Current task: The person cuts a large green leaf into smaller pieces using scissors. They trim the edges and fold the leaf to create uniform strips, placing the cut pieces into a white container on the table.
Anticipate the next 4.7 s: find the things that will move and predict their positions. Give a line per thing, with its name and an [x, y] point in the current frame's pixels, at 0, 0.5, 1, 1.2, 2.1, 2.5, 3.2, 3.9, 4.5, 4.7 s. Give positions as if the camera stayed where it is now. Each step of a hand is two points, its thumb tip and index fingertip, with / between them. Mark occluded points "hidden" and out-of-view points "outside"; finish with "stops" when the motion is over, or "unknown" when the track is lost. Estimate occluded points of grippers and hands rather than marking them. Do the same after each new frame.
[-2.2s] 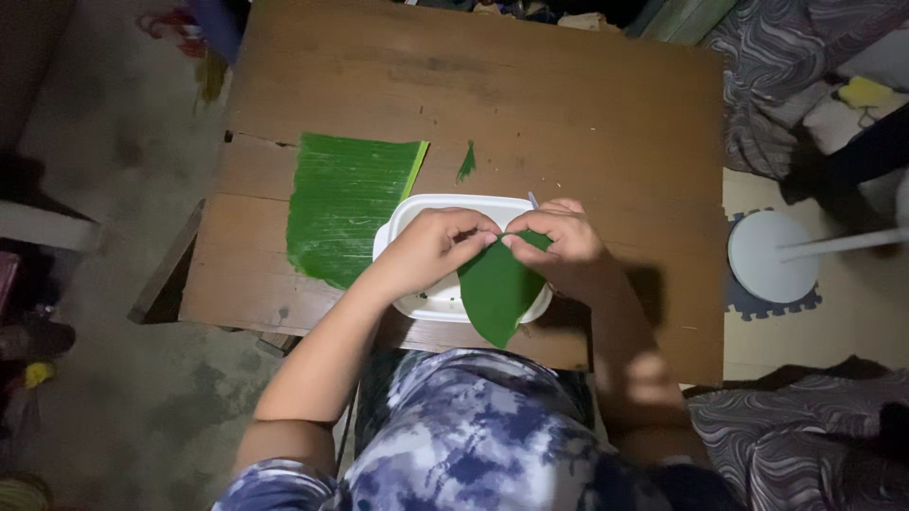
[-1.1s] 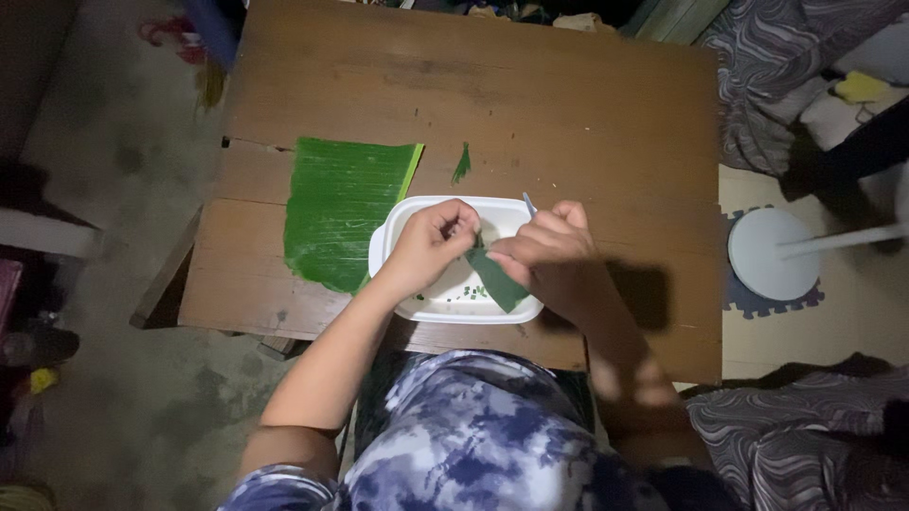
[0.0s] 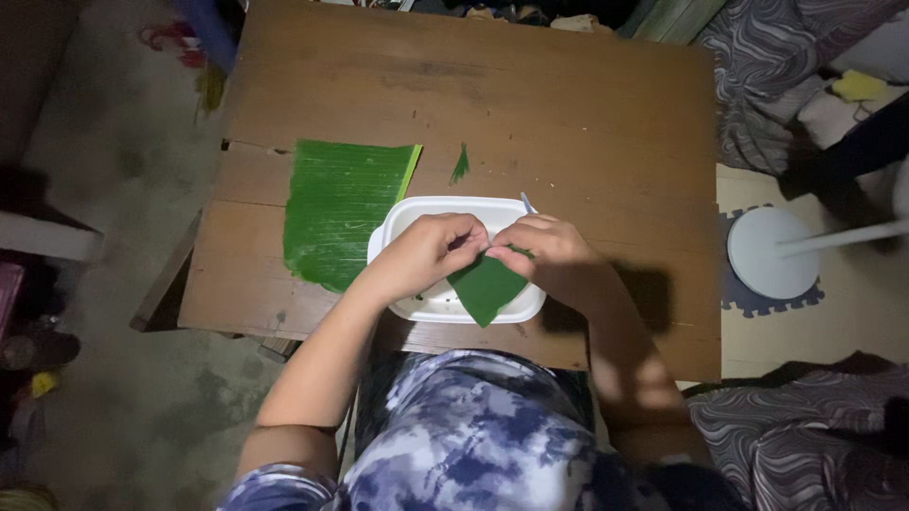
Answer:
small banana leaf piece: [486, 285] [495, 289] [493, 259] [504, 261] [518, 257] [503, 248] [527, 249] [511, 250] [518, 260] [517, 261]
thin leaf strips: hidden hidden hidden hidden [483, 245] [477, 226] [440, 175] [455, 165] stops
left hand: [481, 249]/[479, 243] [479, 257]/[481, 254] [472, 237]/[469, 236] [476, 239]/[475, 238] [475, 234]/[480, 237] [464, 216]/[468, 219] [422, 147]/[426, 152] [488, 202]/[493, 201] [493, 234]/[495, 228] [491, 237]/[494, 233]
right hand: [495, 258]/[500, 246] [493, 264]/[498, 256] [498, 245]/[500, 201] [496, 236]/[496, 232] [493, 250]/[497, 242] [504, 243]/[508, 233] [543, 235]/[543, 229] [519, 216]/[518, 215] [510, 231]/[508, 223] [509, 236]/[509, 228]

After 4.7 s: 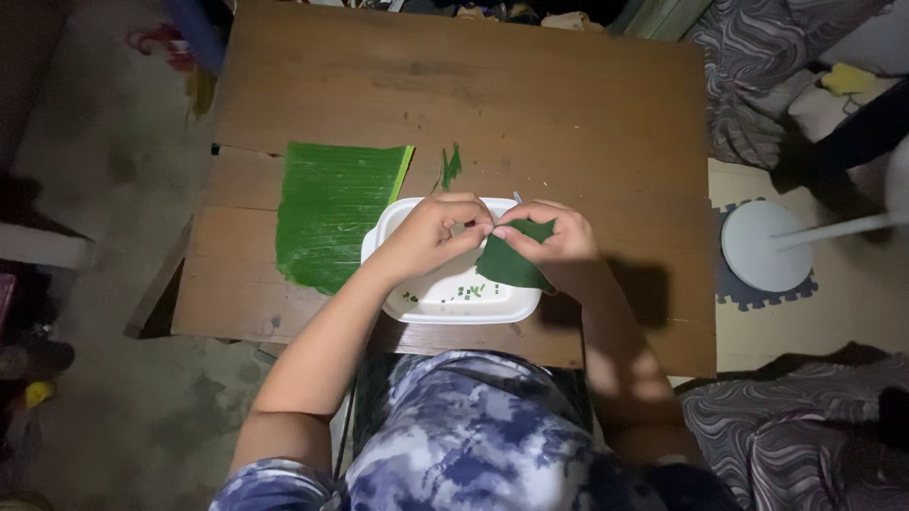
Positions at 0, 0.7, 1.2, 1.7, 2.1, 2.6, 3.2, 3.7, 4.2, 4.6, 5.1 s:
small banana leaf piece: [511, 258] [501, 255] [497, 267] [515, 279] [510, 276] [508, 276] [503, 275] [487, 263] [514, 293] [493, 278] [501, 280]
thin leaf strips: hidden [477, 220] [448, 187] [475, 244] hidden hidden hidden [474, 227] [433, 210] hidden hidden
left hand: [484, 234]/[488, 231] [460, 197]/[466, 198] [424, 156]/[420, 159] [469, 210]/[473, 208] [485, 235]/[487, 231] [484, 236]/[486, 231] [482, 233]/[485, 230] [465, 212]/[472, 213] [413, 174]/[418, 170] [475, 227]/[476, 226] [477, 235]/[480, 236]
right hand: [503, 233]/[502, 225] [510, 267]/[507, 262] [529, 287]/[527, 277] [509, 241]/[509, 235] [501, 237]/[502, 231] [504, 234]/[504, 227] [502, 233]/[501, 228] [504, 261]/[503, 253] [514, 260]/[512, 250] [498, 234]/[496, 226] [498, 237]/[498, 229]

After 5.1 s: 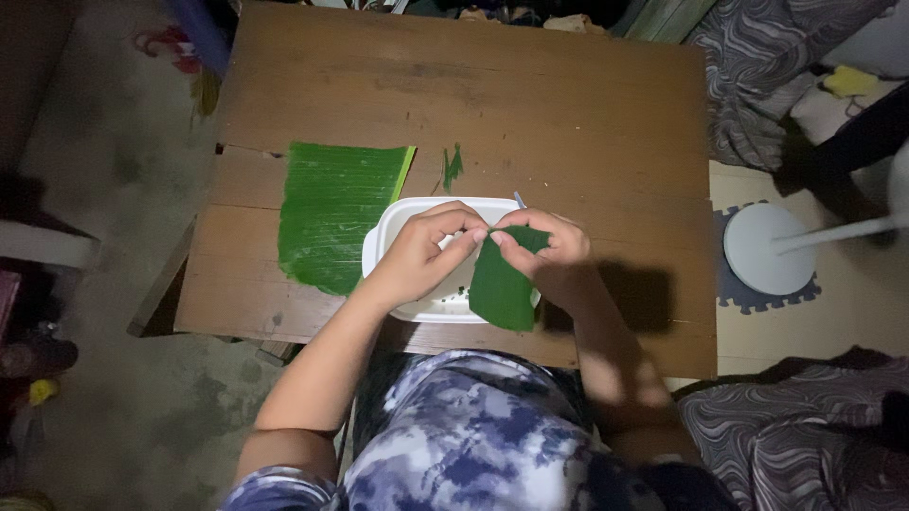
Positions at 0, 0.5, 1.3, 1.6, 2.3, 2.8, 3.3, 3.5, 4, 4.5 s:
small banana leaf piece: [503, 281] [494, 275] [510, 288] [495, 275] [502, 284] [494, 278] [500, 260] [533, 323] [514, 294] [503, 272]
thin leaf strips: hidden hidden [405, 194] [467, 235] hidden hidden [402, 180] [409, 168] [448, 174] hidden
left hand: [479, 237]/[481, 237] [474, 245]/[477, 243] [382, 159]/[388, 165] [454, 209]/[456, 207] [477, 237]/[479, 237] [473, 241]/[475, 243] [376, 148]/[384, 151] [380, 132]/[385, 137] [449, 141]/[450, 144] [486, 188]/[489, 187]
right hand: [499, 239]/[500, 231] [494, 246]/[495, 235] [531, 263]/[525, 257] [500, 239]/[499, 236] [495, 239]/[495, 237] [489, 253]/[494, 243] [533, 297]/[537, 287] [549, 281]/[549, 273] [529, 253]/[522, 249] [521, 226]/[517, 218]

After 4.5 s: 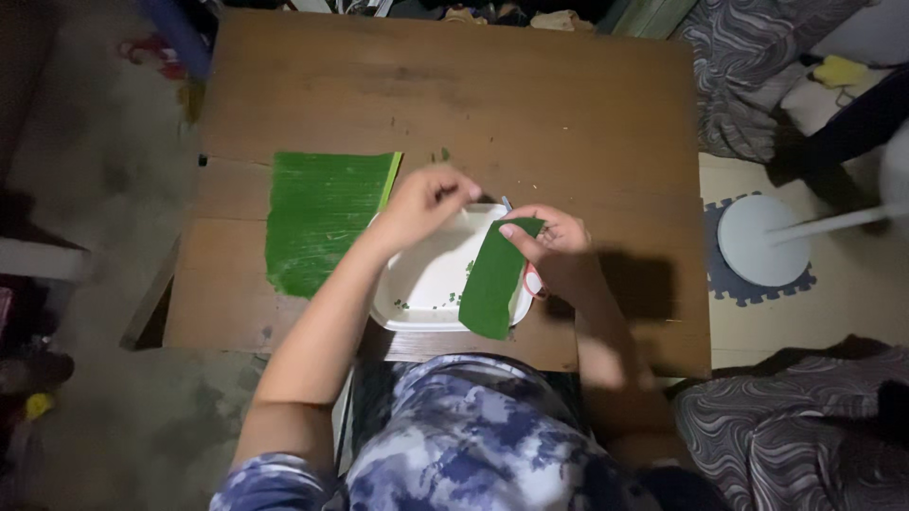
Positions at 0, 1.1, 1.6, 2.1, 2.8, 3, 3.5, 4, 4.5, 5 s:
small banana leaf piece: [493, 278] [468, 279] [511, 339] [480, 287] [480, 286] [474, 287] [477, 266] [479, 299] [464, 293] [471, 294]
thin leaf strips: hidden [460, 246] [381, 188] hidden hidden hidden [446, 229] [399, 212] hidden hidden
left hand: [472, 195]/[475, 193] [453, 222]/[457, 229] [359, 154]/[359, 160] [465, 246]/[470, 240] [468, 255]/[469, 248] [471, 254]/[466, 249] [429, 206]/[436, 205] [385, 175]/[386, 173] [472, 247]/[469, 241] [473, 253]/[474, 251]
right hand: [509, 232]/[505, 223] [492, 284]/[491, 275] [530, 304]/[532, 294] [487, 253]/[488, 246] [482, 255]/[482, 243] [482, 258]/[484, 246] [497, 284]/[499, 281] [520, 276]/[515, 262] [490, 253]/[486, 252] [492, 258]/[490, 256]

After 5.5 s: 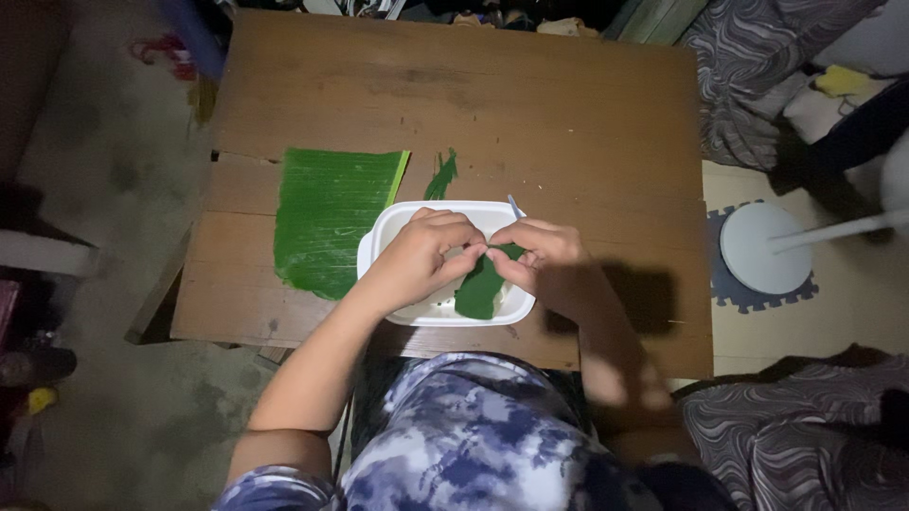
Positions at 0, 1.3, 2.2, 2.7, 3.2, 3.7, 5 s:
small banana leaf piece: [480, 285] [525, 329] [488, 271] [481, 284] [485, 270] [486, 257] [479, 299]
thin leaf strips: hidden [373, 175] [449, 169] hidden hidden hidden hidden
thin leaf strips: hidden hidden hidden hidden hidden [407, 188] [464, 281]
left hand: [482, 255]/[478, 250] [345, 125]/[350, 134] [455, 143]/[454, 138] [489, 241]/[483, 235] [478, 244]/[482, 244] [359, 155]/[365, 153] [485, 252]/[485, 245]
right hand: [491, 260]/[492, 250] [566, 294]/[566, 278] [518, 233]/[517, 229] [498, 246]/[496, 247] [494, 258]/[497, 251] [534, 303]/[528, 290] [502, 259]/[500, 252]

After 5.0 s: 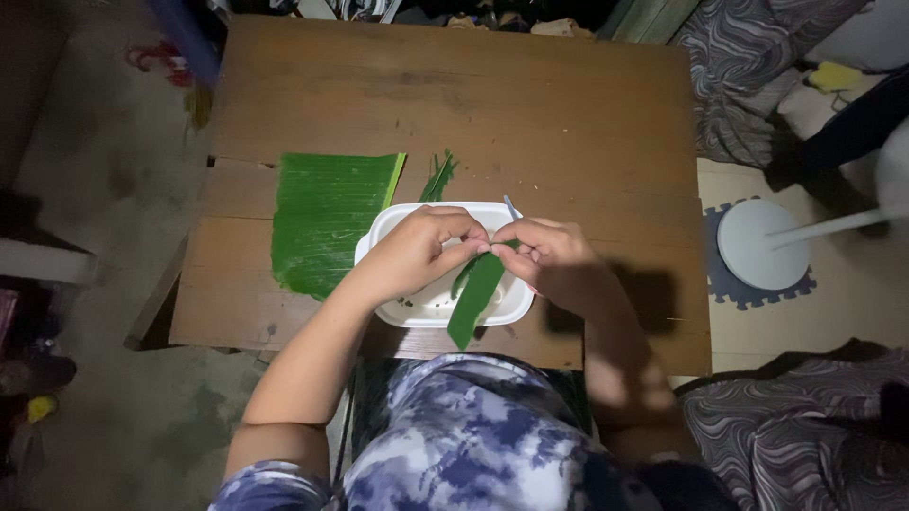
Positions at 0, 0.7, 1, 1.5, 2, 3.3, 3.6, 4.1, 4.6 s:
small banana leaf piece: [476, 297] [468, 266] [479, 245] [483, 286] [475, 283] [483, 249] [487, 257] [478, 292] [468, 260]
thin leaf strips: [460, 278] [470, 237] [389, 189] [406, 193] [460, 265] [414, 195] [390, 176] [410, 184] [458, 276]
left hand: [481, 250]/[481, 243] [460, 228]/[466, 226] [345, 158]/[352, 153] [390, 180]/[394, 174] [473, 246]/[471, 239] [370, 150]/[379, 148] [341, 129]/[345, 141] [386, 158]/[390, 155] [470, 236]/[465, 230]
right hand: [499, 256]/[496, 249] [494, 265]/[492, 253] [534, 289]/[533, 276] [522, 258]/[515, 249] [490, 249]/[493, 246] [531, 290]/[532, 279] [561, 321]/[564, 309] [517, 267]/[511, 257] [488, 237]/[486, 228]

